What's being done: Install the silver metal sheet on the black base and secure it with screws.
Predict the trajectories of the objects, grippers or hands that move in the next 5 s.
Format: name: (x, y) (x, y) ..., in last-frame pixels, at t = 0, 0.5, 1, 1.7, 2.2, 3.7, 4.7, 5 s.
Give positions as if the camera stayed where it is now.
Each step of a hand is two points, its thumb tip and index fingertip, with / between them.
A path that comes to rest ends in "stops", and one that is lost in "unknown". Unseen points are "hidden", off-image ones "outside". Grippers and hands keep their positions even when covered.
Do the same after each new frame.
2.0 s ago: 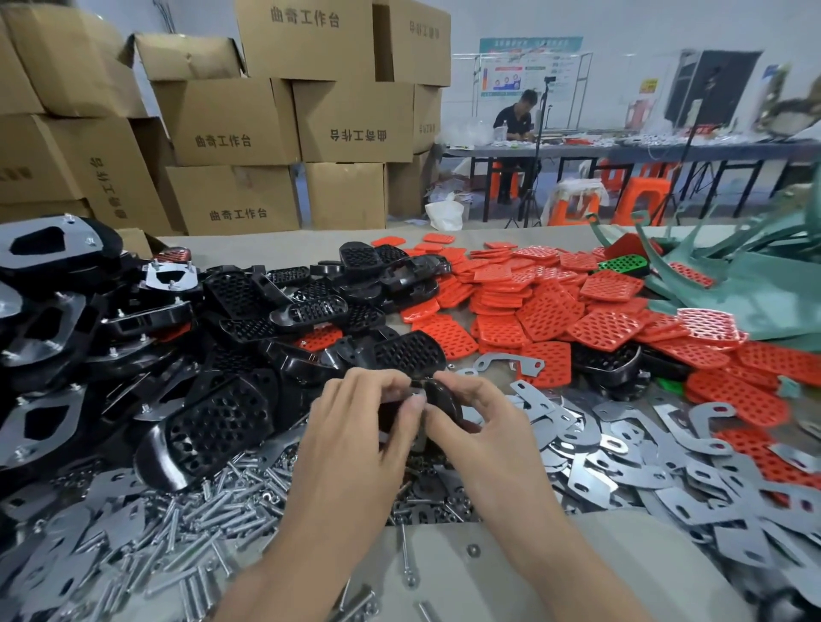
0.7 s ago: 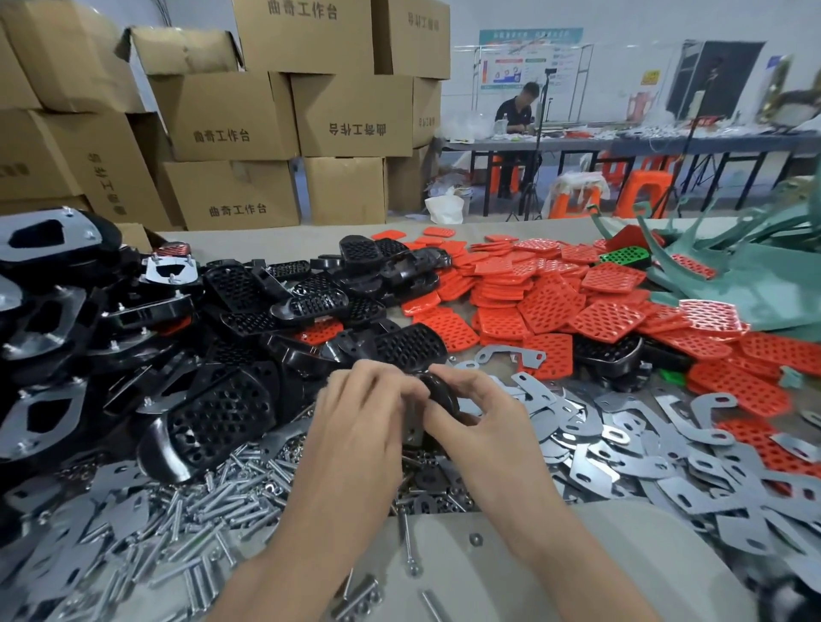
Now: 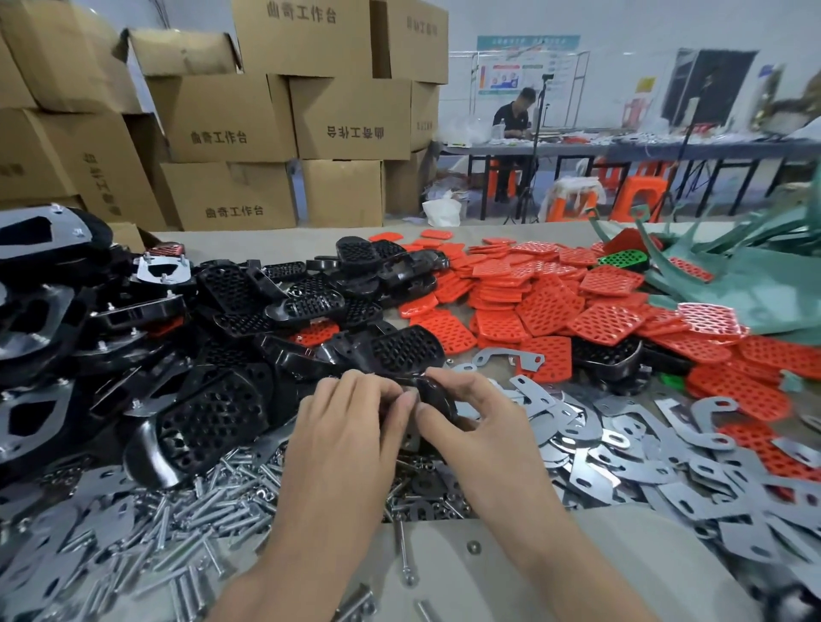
black base with silver metal plate: (423, 400) (430, 393) (423, 375) (418, 370) (467, 354) outside outside (348, 287)
left hand: (411, 393)/(400, 407) (416, 392)/(411, 402) (411, 378)/(422, 398) (411, 385)/(417, 399) (441, 358)/(453, 362) outside (747, 371)/(790, 407) (281, 249)/(301, 269)
right hand: (411, 407)/(419, 377) (413, 404)/(426, 366) (414, 400)/(429, 363) (414, 400)/(422, 368) (455, 374)/(467, 347) outside outside (401, 309)/(406, 294)

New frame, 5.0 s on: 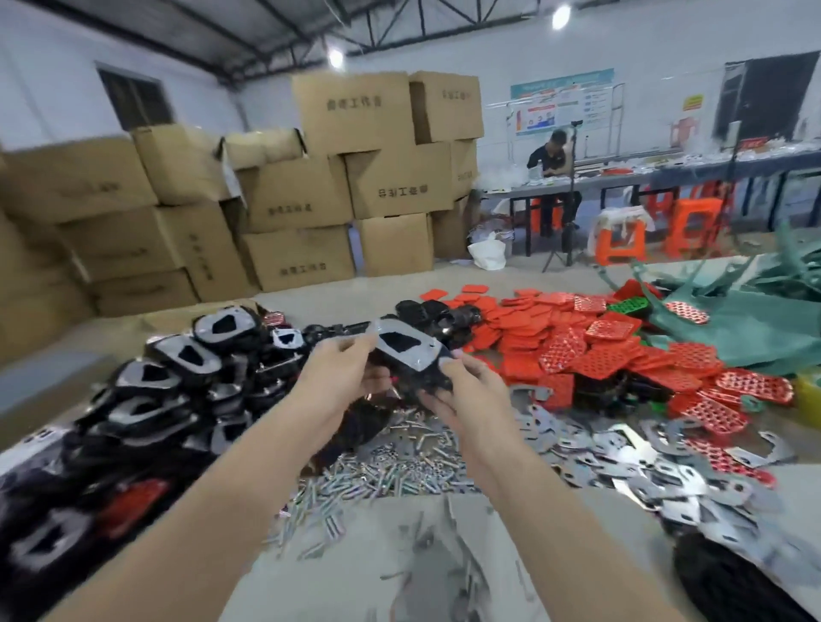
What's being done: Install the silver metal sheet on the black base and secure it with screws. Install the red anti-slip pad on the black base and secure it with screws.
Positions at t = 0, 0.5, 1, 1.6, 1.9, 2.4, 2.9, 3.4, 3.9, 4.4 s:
black perforated base: (380, 357) (380, 357) (380, 357) (398, 352) (486, 357) (527, 387) (548, 388) (568, 384) stops
black perforated base: (448, 386) (448, 386) (448, 386) (448, 386) (448, 386) (448, 386) (448, 386) (448, 386) (444, 386) (419, 375)
left hand: (376, 336)/(385, 344) (238, 279)/(239, 267) (365, 352)/(355, 354) (387, 349)/(372, 347) (463, 374)/(468, 376) (486, 437)/(474, 416) (454, 400)/(447, 387) (475, 397)/(471, 402) (453, 399)/(435, 366) (501, 389)/(477, 368)
right hand: (439, 364)/(443, 354) (385, 358)/(391, 346) (446, 367)/(445, 358) (478, 365)/(480, 356) (480, 357)/(478, 352) (518, 394)/(522, 377) (534, 398)/(549, 374) (550, 390)/(579, 371) (542, 389)/(570, 364) (544, 392)/(570, 365)

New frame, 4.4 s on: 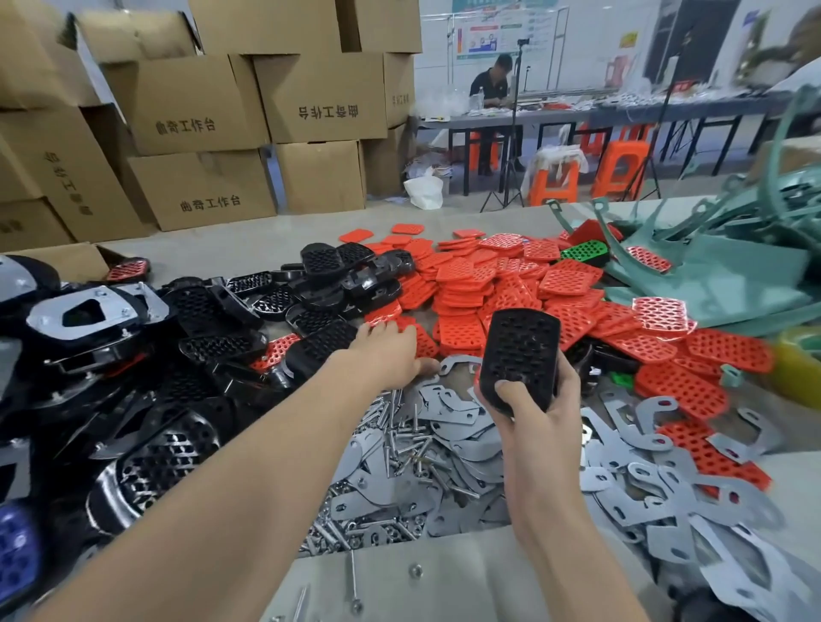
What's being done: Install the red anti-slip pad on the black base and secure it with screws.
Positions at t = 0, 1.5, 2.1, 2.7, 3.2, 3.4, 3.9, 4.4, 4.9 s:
black perforated base: (520, 360) (423, 381) (408, 390) (403, 398) (396, 401) (388, 400) (397, 413) (387, 421) (389, 430)
red anti-slip pad: (416, 337) (385, 376) (389, 378) (397, 376) (389, 381) (384, 382) (397, 396) (387, 399) (390, 412)
left hand: (434, 363)/(405, 335) (384, 411)/(380, 397) (390, 409)/(387, 407) (390, 406)/(377, 386) (380, 405)/(385, 395) (370, 404)/(383, 394) (380, 400)/(402, 408) (338, 384)/(395, 398) (337, 383)/(390, 408)
right hand: (494, 383)/(529, 339) (406, 432)/(411, 364) (400, 424)/(403, 363) (409, 411)/(409, 364) (418, 404)/(398, 371) (411, 404)/(390, 381) (420, 406)/(392, 404) (401, 408)/(384, 399) (393, 422)/(378, 413)

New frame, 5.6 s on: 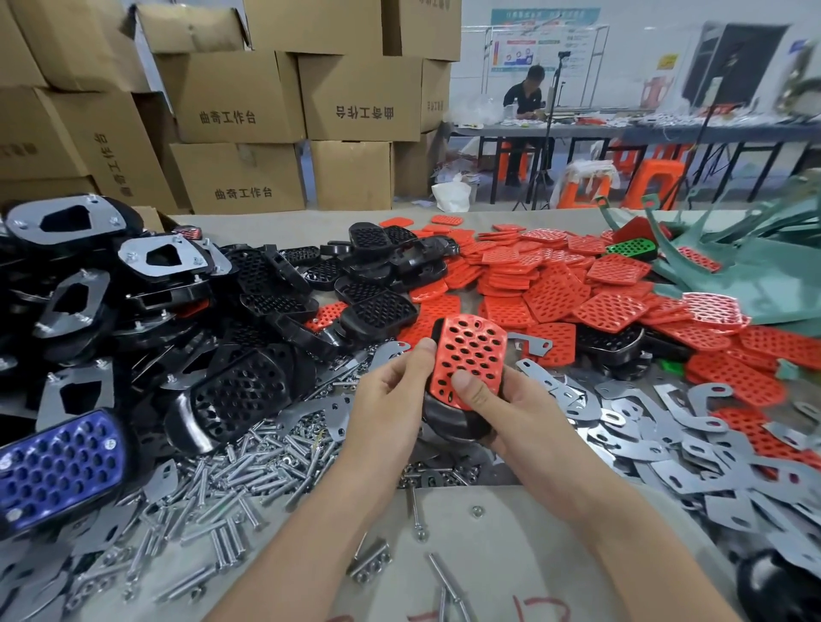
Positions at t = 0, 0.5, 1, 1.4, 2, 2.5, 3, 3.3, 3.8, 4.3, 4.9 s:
black perforated base: (462, 380) (479, 371) (463, 369) (450, 369) (439, 369) (429, 367) (459, 362) (448, 367) (460, 378) (471, 386) (485, 398)
red anti-slip pad: (467, 362) (485, 355) (463, 359) (447, 350) (436, 356) (425, 353) (459, 348) (447, 355) (460, 363) (470, 373) (484, 385)
left hand: (427, 337)/(459, 365) (452, 349)/(472, 362) (428, 356)/(452, 373) (422, 342)/(453, 358) (444, 338)/(463, 361) (427, 333)/(441, 346) (445, 346)/(459, 357) (430, 348)/(454, 352) (438, 330)/(463, 351) (436, 325)/(471, 344) (440, 340)/(468, 383)
right hand: (456, 370)/(437, 365) (462, 363)/(450, 364) (454, 369)/(443, 369) (482, 351)/(450, 365) (439, 408)/(437, 362) (431, 403)/(431, 354) (466, 375)/(455, 357) (455, 382)/(444, 364) (467, 348)/(446, 348) (476, 339)/(446, 354) (470, 347)/(456, 367)

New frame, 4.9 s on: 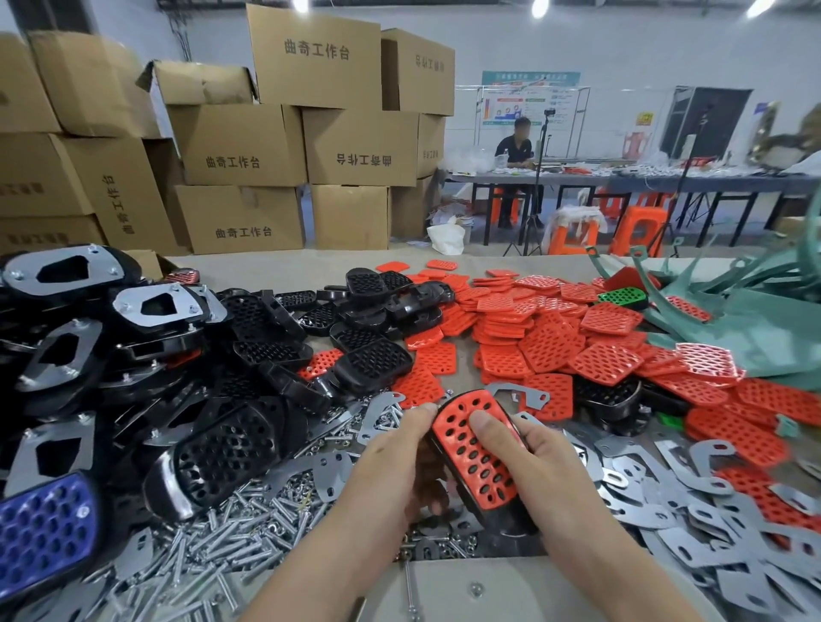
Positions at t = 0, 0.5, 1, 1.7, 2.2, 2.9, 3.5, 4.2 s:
black perforated base: (482, 462) (469, 453) (464, 415) (498, 388) (504, 399) (484, 392) (460, 402) (469, 399)
red anti-slip pad: (481, 448) (466, 439) (463, 401) (500, 375) (506, 386) (483, 380) (451, 394) (462, 387)
left hand: (436, 398)/(464, 445) (427, 390)/(474, 407) (451, 413)/(465, 406) (412, 492)/(414, 448) (469, 589)/(454, 590) (446, 428)/(457, 429) (451, 434)/(456, 437) (441, 427)/(452, 435)
right hand: (466, 409)/(452, 427) (462, 404)/(446, 423) (483, 408)/(462, 395) (486, 400)/(489, 383) (485, 414)/(494, 394) (463, 421)/(477, 384) (460, 433)/(450, 386) (460, 435)/(463, 380)

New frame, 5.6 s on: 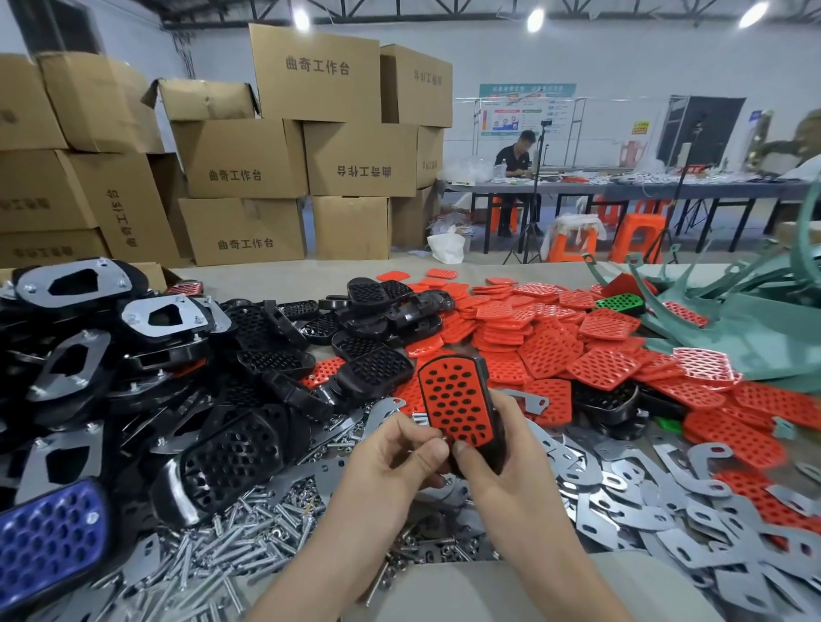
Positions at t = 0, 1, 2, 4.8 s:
black perforated base: (462, 412) (483, 403) (466, 401) hidden
red anti-slip pad: (455, 401) (480, 391) (456, 392) hidden
silver screw: hidden (389, 425) (458, 428) (452, 436)
left hand: (445, 448)/(441, 452) (411, 418)/(416, 412) (448, 432)/(469, 424) (453, 442)/(450, 456)
right hand: (462, 448)/(455, 399) (457, 429)/(471, 395) (456, 438)/(476, 379) unknown

